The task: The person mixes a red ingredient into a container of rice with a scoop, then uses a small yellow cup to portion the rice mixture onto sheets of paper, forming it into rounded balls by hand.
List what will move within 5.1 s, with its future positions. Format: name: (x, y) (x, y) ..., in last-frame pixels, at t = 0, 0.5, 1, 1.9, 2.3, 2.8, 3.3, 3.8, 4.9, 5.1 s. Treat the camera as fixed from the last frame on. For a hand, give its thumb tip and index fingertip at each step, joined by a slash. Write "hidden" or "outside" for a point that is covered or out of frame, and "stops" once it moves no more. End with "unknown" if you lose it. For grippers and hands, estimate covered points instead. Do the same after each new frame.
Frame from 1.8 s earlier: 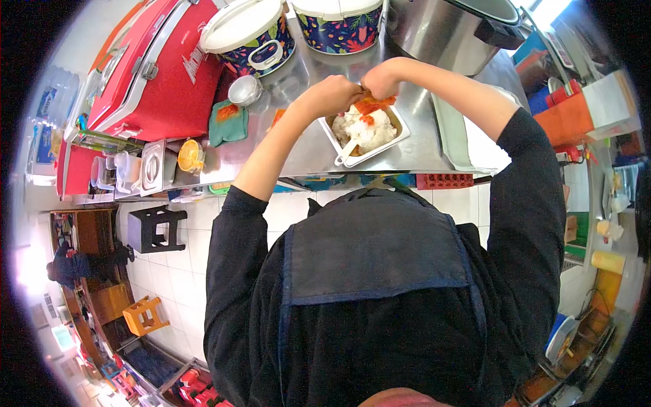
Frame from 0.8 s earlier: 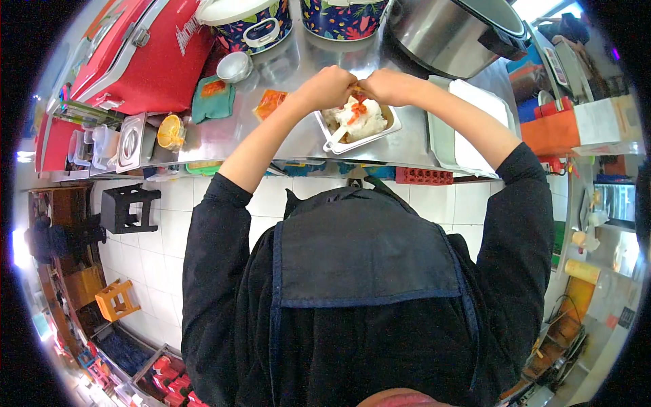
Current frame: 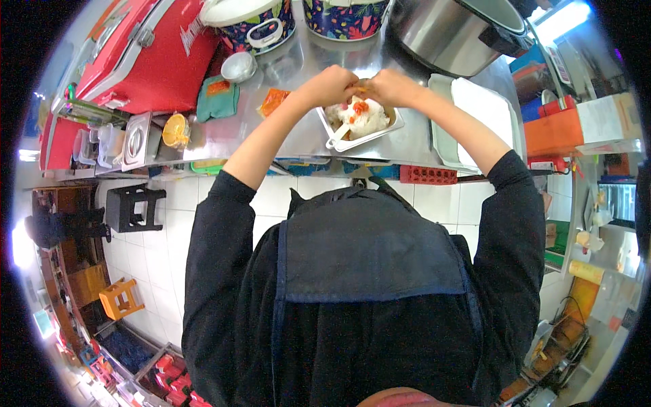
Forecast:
red chili sauce packet: (361, 86) (359, 90) (355, 93) (198, 117) hidden hidden hidden hidden hidden hidden
red chili sauce packet: (219, 88) (219, 88) (219, 88) (220, 88) (199, 91) (267, 324) (438, 357) (433, 399) outside outside
left hand: (358, 90)/(352, 92) (355, 90)/(356, 89) (340, 95)/(335, 93) (218, 97)/(218, 92) (194, 89)/(195, 89) (266, 318)/(268, 317) (435, 357)/(435, 354) (435, 396)/(435, 395) outside outside
right hand: (362, 98)/(358, 92) (360, 99)/(366, 93) (358, 98)/(356, 79) (389, 209)/(388, 199) (394, 218)/(391, 209) (343, 248)/(325, 244) (429, 356)/(428, 355) (424, 396)/(423, 394) outside outside

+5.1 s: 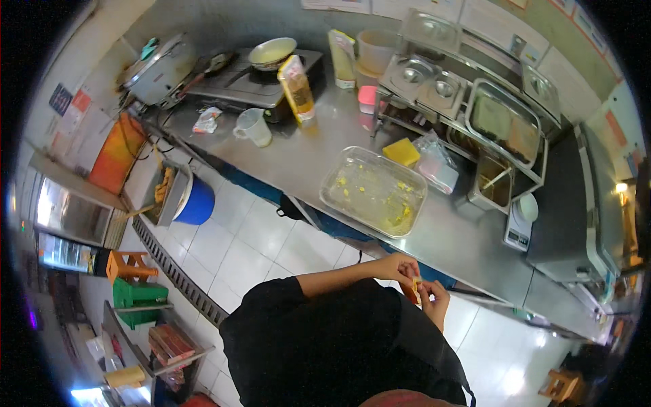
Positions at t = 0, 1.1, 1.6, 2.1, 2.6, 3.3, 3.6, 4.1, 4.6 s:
red chili sauce packet: (412, 291) hidden hidden hidden hidden (557, 388) (575, 388) (599, 350) (613, 330)
right hand: (420, 286)/(420, 285) (408, 393)/(407, 391) outside outside outside (556, 391)/(556, 390) (575, 390)/(574, 390) (599, 361)/(599, 359) unknown

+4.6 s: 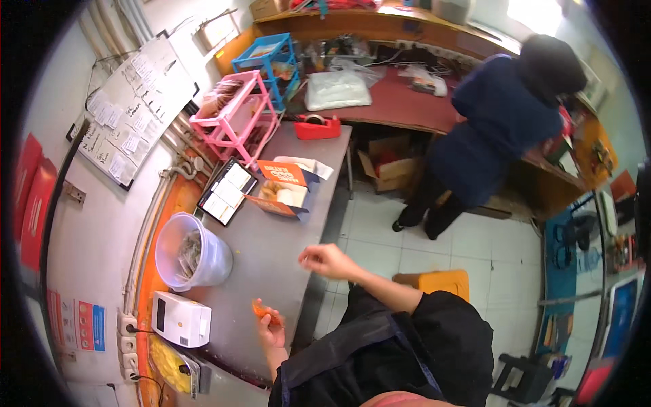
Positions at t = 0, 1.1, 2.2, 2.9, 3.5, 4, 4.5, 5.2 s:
red chili sauce packet: (265, 311) (258, 223) (439, 386) hidden hidden hidden hidden hidden
left hand: (267, 315)/(256, 300) (260, 221)/(251, 215) (435, 391)/(444, 383) unknown
right hand: (304, 265)/(302, 260) (317, 124)/(319, 118) outside unknown

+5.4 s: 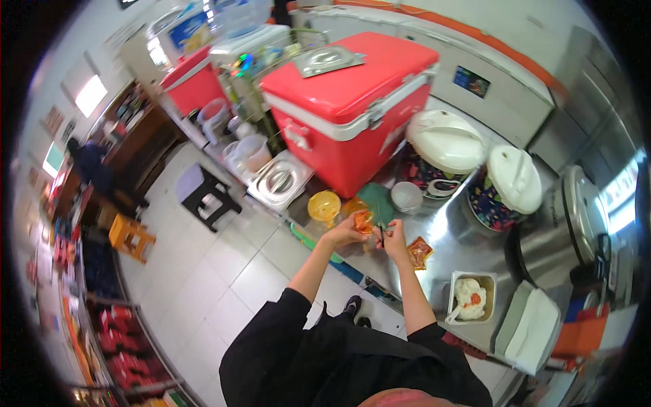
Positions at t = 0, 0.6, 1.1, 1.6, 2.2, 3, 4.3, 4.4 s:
red chili sauce packet: (362, 222) (362, 220) (467, 298) (481, 299) (479, 297) (477, 296) (480, 287) (480, 287)
black-handled scissors: (380, 229) (390, 215) (385, 222) stops
left hand: (366, 239)/(367, 212) (351, 211)/(364, 216) (472, 283)/(470, 284) (484, 295)/(481, 291) (474, 288)/(474, 285) (481, 294)/(482, 287) (470, 287)/(473, 282) (472, 287)/(475, 282)
right hand: (376, 227)/(389, 224) (381, 235)/(387, 233) (473, 337)/(475, 320) (491, 295)/(492, 293) (495, 294)/(497, 291) (484, 292)/(485, 287) stops

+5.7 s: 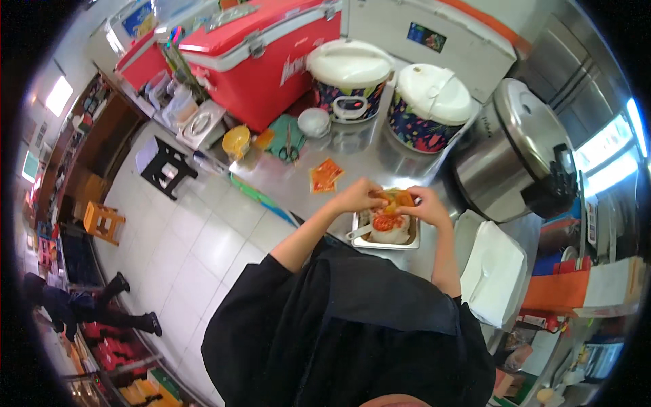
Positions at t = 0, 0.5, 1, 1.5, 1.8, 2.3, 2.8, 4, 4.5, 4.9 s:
red chili sauce packet: (394, 200) (285, 138) (271, 135) stops
white plastic rice scoop: (361, 231) (361, 231) (361, 231) (361, 231) (359, 226) (399, 199) (422, 206) (384, 219) (380, 206) (376, 219)
left hand: (386, 203)/(386, 201) (280, 146)/(286, 146) (301, 166)/(297, 157) (336, 196)/(335, 197) (356, 212)/(358, 219) (357, 205)/(359, 210) (349, 199)/(351, 206) (354, 192)/(351, 205) stops
right hand: (398, 212)/(401, 197) (420, 219)/(430, 207) (422, 277)/(429, 275) (353, 265)/(374, 254) (354, 233)/(359, 227) (425, 176)/(422, 185) (447, 181)/(444, 192) (398, 232)/(400, 231) (395, 214)/(398, 212) (391, 225)/(395, 225)

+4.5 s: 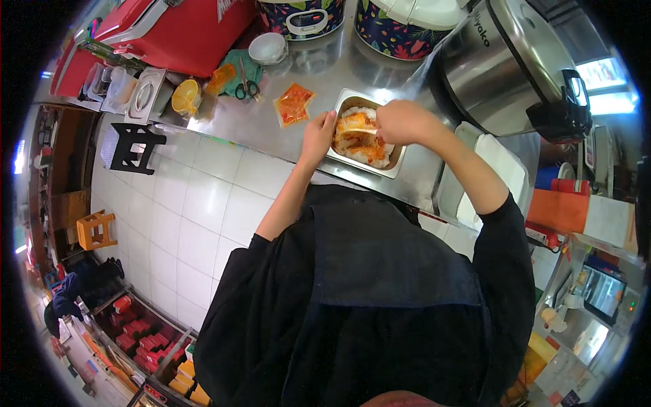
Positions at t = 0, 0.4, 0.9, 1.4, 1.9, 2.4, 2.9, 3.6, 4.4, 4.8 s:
steel pan of rice: (367, 133) (370, 133) (370, 133) (375, 133) (375, 131) (376, 129) (377, 132) (378, 130) (380, 138) (379, 140)
white plastic rice scoop: (366, 129) (363, 145) (365, 124) (359, 139) (364, 135) (372, 110) (363, 141) (373, 122) (370, 140) (371, 139)
left hand: (332, 111)/(330, 127) (333, 113)/(333, 128) (335, 114)/(336, 127) (339, 113)/(335, 129) (337, 113)/(335, 129) (339, 113)/(337, 127) (340, 114)/(341, 127) (340, 112)/(340, 126) (357, 106)/(351, 113) (359, 104)/(351, 113)
right hand: (384, 136)/(388, 132) (381, 148)/(386, 147) (388, 134)/(390, 131) (381, 142)/(382, 139) (380, 142)/(386, 140) (390, 120)/(389, 114) (384, 145)/(392, 141) (386, 121)/(392, 117) (393, 141)/(393, 139) (391, 140)/(393, 139)

